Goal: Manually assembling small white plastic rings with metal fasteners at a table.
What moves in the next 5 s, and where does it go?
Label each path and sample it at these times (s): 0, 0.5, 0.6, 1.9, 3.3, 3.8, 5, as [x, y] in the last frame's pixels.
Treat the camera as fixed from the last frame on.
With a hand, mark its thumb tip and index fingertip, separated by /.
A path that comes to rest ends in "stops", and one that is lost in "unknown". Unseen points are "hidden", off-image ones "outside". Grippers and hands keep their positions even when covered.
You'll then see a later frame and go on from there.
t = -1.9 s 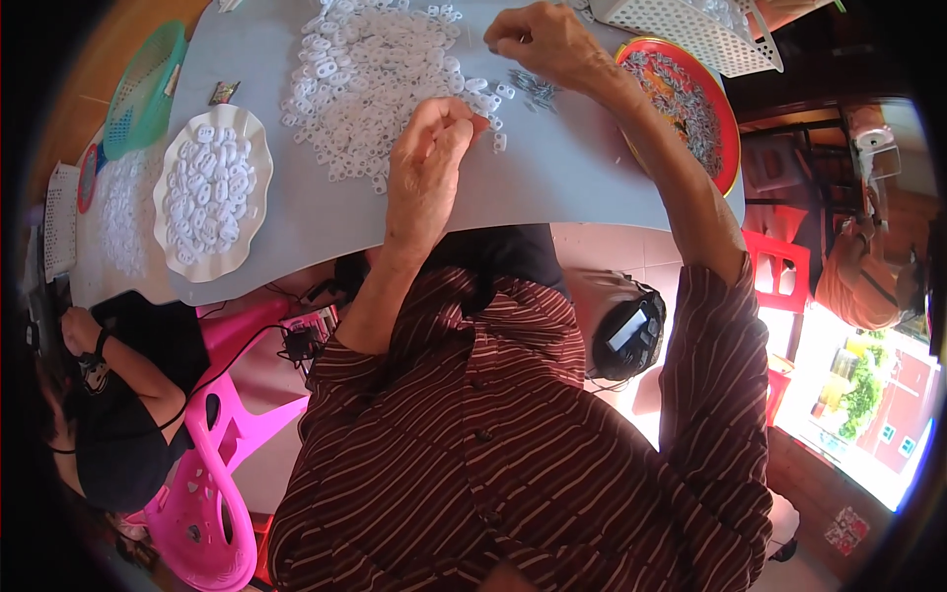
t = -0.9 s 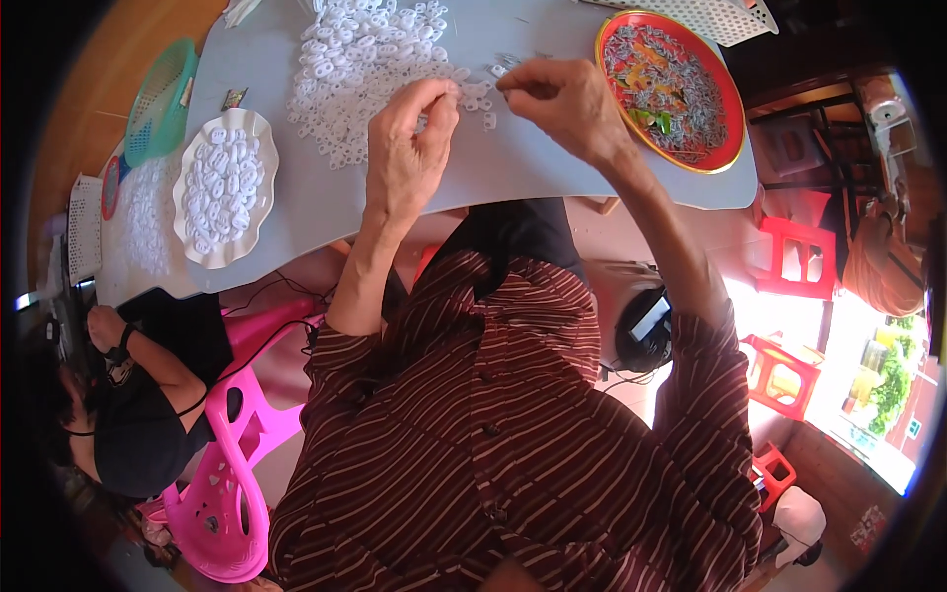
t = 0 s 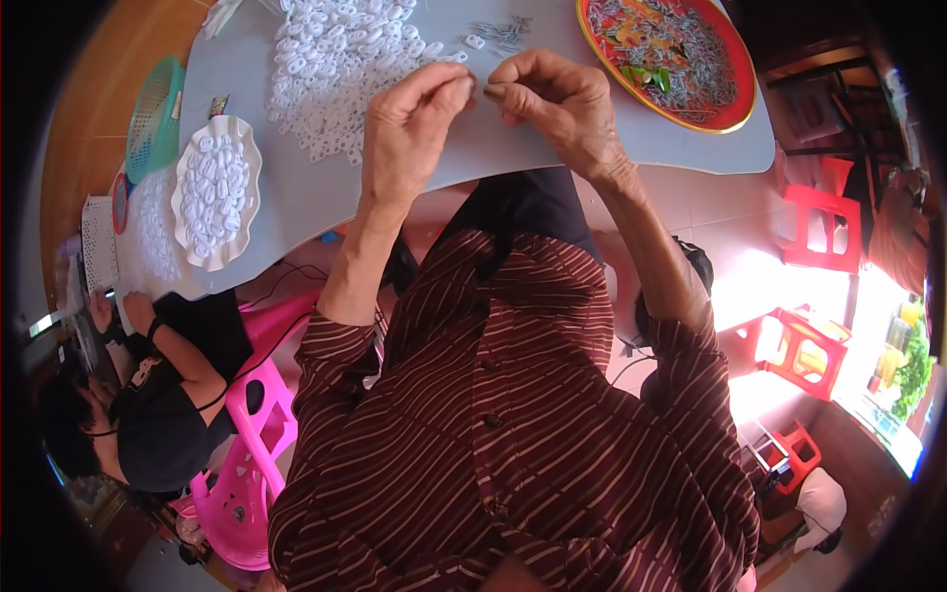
white oval plastic cap: hidden hidden hidden hidden hidden [470, 64] [483, 78]
left hand: [468, 91]/[468, 88] [475, 92]/[483, 102] [473, 92]/[482, 103] [474, 107]/[476, 115] [460, 93]/[468, 84] [463, 71]/[467, 53] [472, 73]/[470, 81]
right hand: [496, 92]/[495, 86] [501, 79]/[493, 66] [502, 79]/[494, 64] [491, 85]/[492, 92] [507, 76]/[504, 69] [490, 88]/[490, 72] [485, 99]/[489, 68]

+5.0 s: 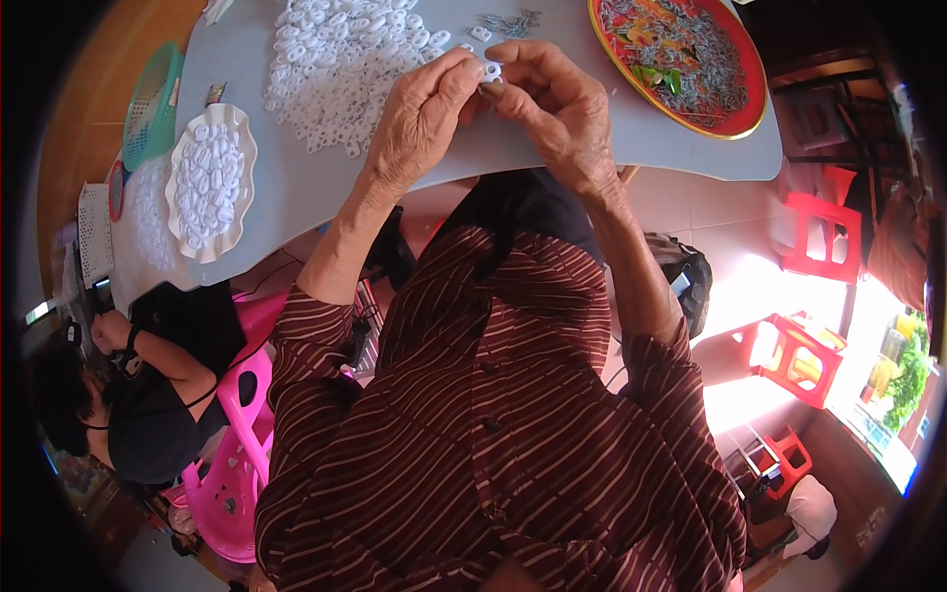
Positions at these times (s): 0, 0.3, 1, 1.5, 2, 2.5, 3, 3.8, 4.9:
white oval plastic cap: [490, 71] [488, 78] [493, 89] [494, 89] [496, 89] [501, 93] outside hidden hidden
left hand: [479, 65]/[476, 74] [478, 68]/[477, 81] [478, 77]/[478, 92] [474, 73]/[474, 95] [474, 72]/[476, 98] [486, 78]/[477, 103] [460, 69]/[471, 105] [455, 89]/[470, 132] [464, 91]/[479, 130]
right hand: [492, 93]/[497, 61] [481, 103]/[486, 70] [479, 108]/[496, 86] [481, 109]/[498, 89] [482, 104]/[495, 85] [489, 103]/[498, 89] [556, 1]/outside outside [431, 30]/[425, 23]

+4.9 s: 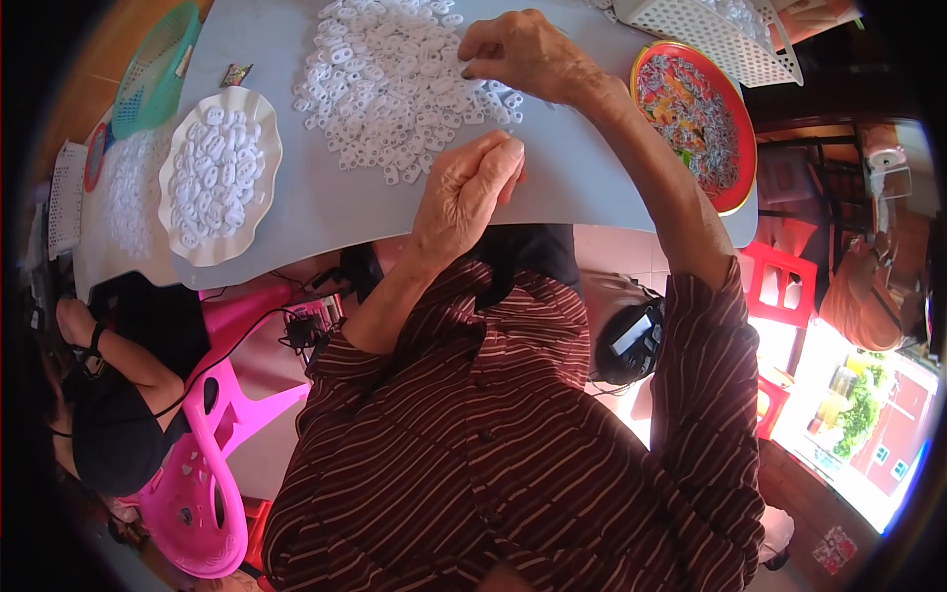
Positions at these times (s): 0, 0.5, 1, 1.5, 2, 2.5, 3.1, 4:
white plastic two-hole plate: hidden hidden hidden hidden hidden hidden [503, 110] [534, 124]
small metal pin: hidden hidden hidden hidden hidden [530, 135] [536, 112] [545, 111]
left hand: [513, 143]/[514, 179] [481, 115]/[497, 151] [483, 130]/[491, 167] [503, 142]/[506, 171] [469, 111]/[479, 117] [471, 120]/[490, 101] [491, 110]/[499, 100] [532, 126]/[528, 132]
right hand: [474, 65]/[467, 55] [502, 81]/[489, 72] [545, 96]/[546, 85] [519, 61]/[528, 68] [547, 116]/[551, 110] [542, 146]/[541, 133] [548, 123]/[545, 111] [556, 114]/[544, 117]

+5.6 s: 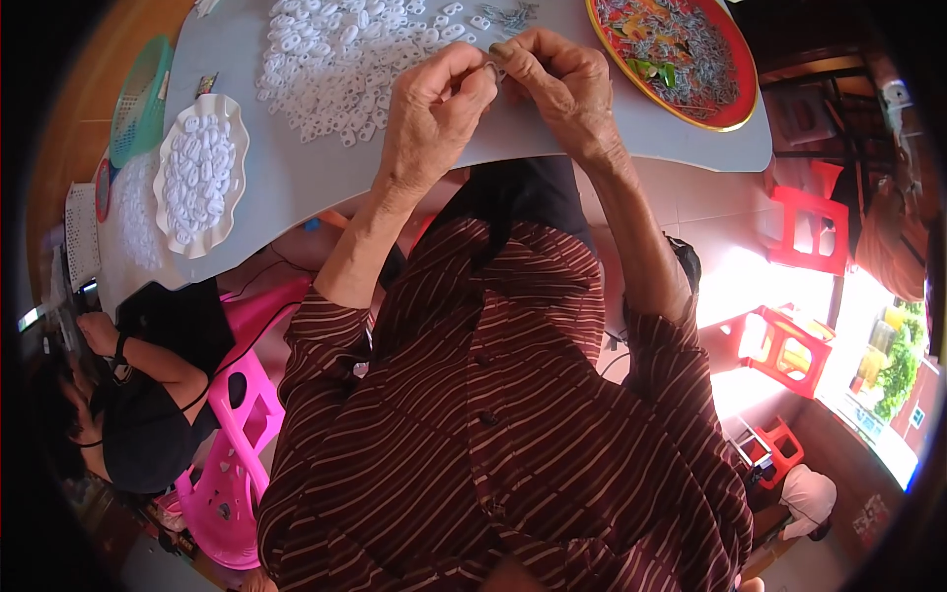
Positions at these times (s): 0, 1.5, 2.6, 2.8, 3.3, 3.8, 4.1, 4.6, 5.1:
white plastic two-hole plate: [493, 67] [490, 73] [500, 60] [493, 70] [479, 85] [483, 80] [480, 76] [482, 70] [482, 78]
white oval plastic cap: hidden hidden hidden [464, 53] [475, 61] [488, 57] [482, 57] [479, 57] [483, 66]
left hand: [489, 74]/[487, 83] [490, 76]/[492, 79] [472, 83]/[465, 69] [456, 57]/[457, 62] [468, 56]/[470, 66] [480, 52]/[478, 73] [469, 50]/[467, 64] [467, 52]/[464, 61] [470, 55]/[467, 72]
right hand: [498, 51]/[500, 68] [493, 59]/[496, 68] [510, 50]/[499, 47] [503, 63]/[496, 54] [489, 79]/[483, 49] [495, 73]/[486, 47] [497, 73]/[494, 43] [481, 85]/[482, 47] [473, 92]/[478, 61]

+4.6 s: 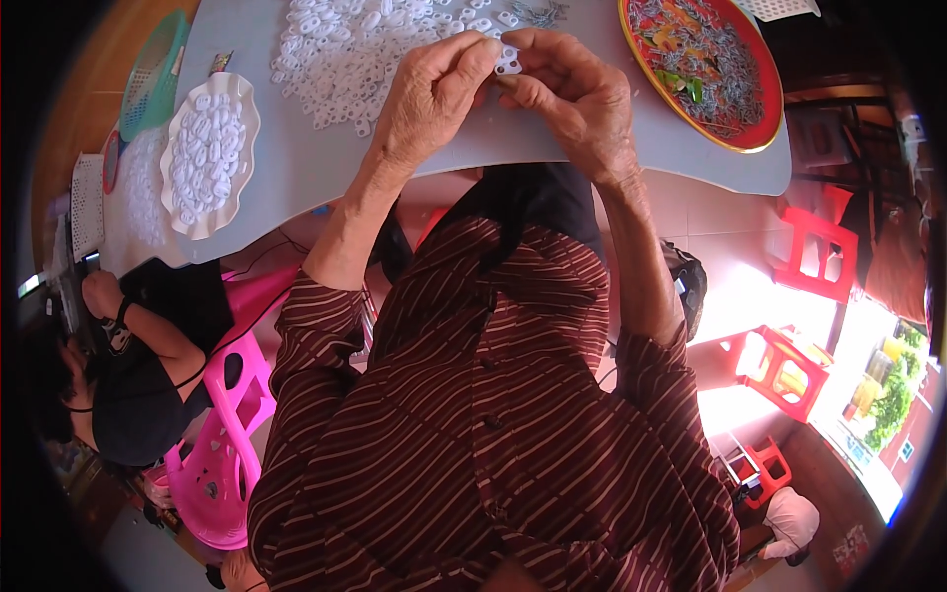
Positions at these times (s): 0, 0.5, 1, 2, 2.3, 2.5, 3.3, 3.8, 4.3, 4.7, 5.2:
white plastic two-hole plate: hidden hidden hidden hidden hidden hidden [476, 37] [497, 50] [506, 76] [506, 79] [511, 82]
left hand: [495, 48]/[491, 57] [499, 52]/[493, 69] [499, 56]/[493, 78] [489, 84]/[491, 89] [467, 66]/[483, 72] [468, 66]/[484, 73] [456, 37]/[481, 55] [481, 48]/[498, 53] [504, 76]/[507, 87] [504, 81]/[508, 88] [510, 85]/[510, 93]
right hand: [508, 84]/[511, 45] [498, 91]/[505, 58] [505, 87]/[507, 66] outside outside [525, 11]/outside [505, 36]/[489, 24] [518, 54]/[512, 44] [568, 17]/[562, 8] [531, 0]/outside outside

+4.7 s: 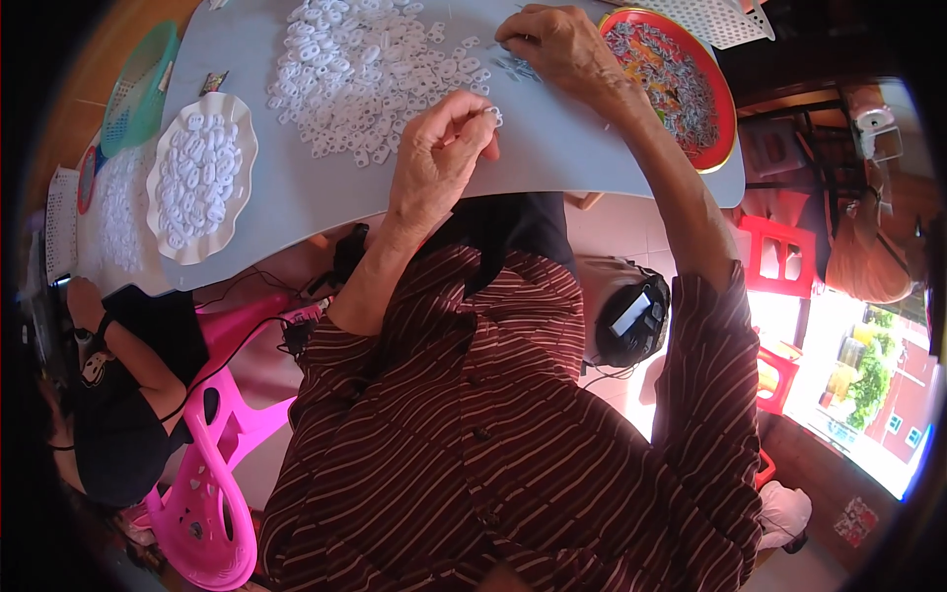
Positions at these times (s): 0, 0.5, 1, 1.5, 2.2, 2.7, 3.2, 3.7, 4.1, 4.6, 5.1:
right hand: [515, 40]/[506, 35] [527, 35]/[527, 30] [540, 40]/[542, 31] [517, 37]/[514, 29] [526, 104]/[522, 102] [518, 100]/[518, 77] [520, 103]/[526, 77] [526, 103]/[520, 105] [516, 99]/[518, 107] [516, 108]/[513, 115] [521, 106]/[513, 108]

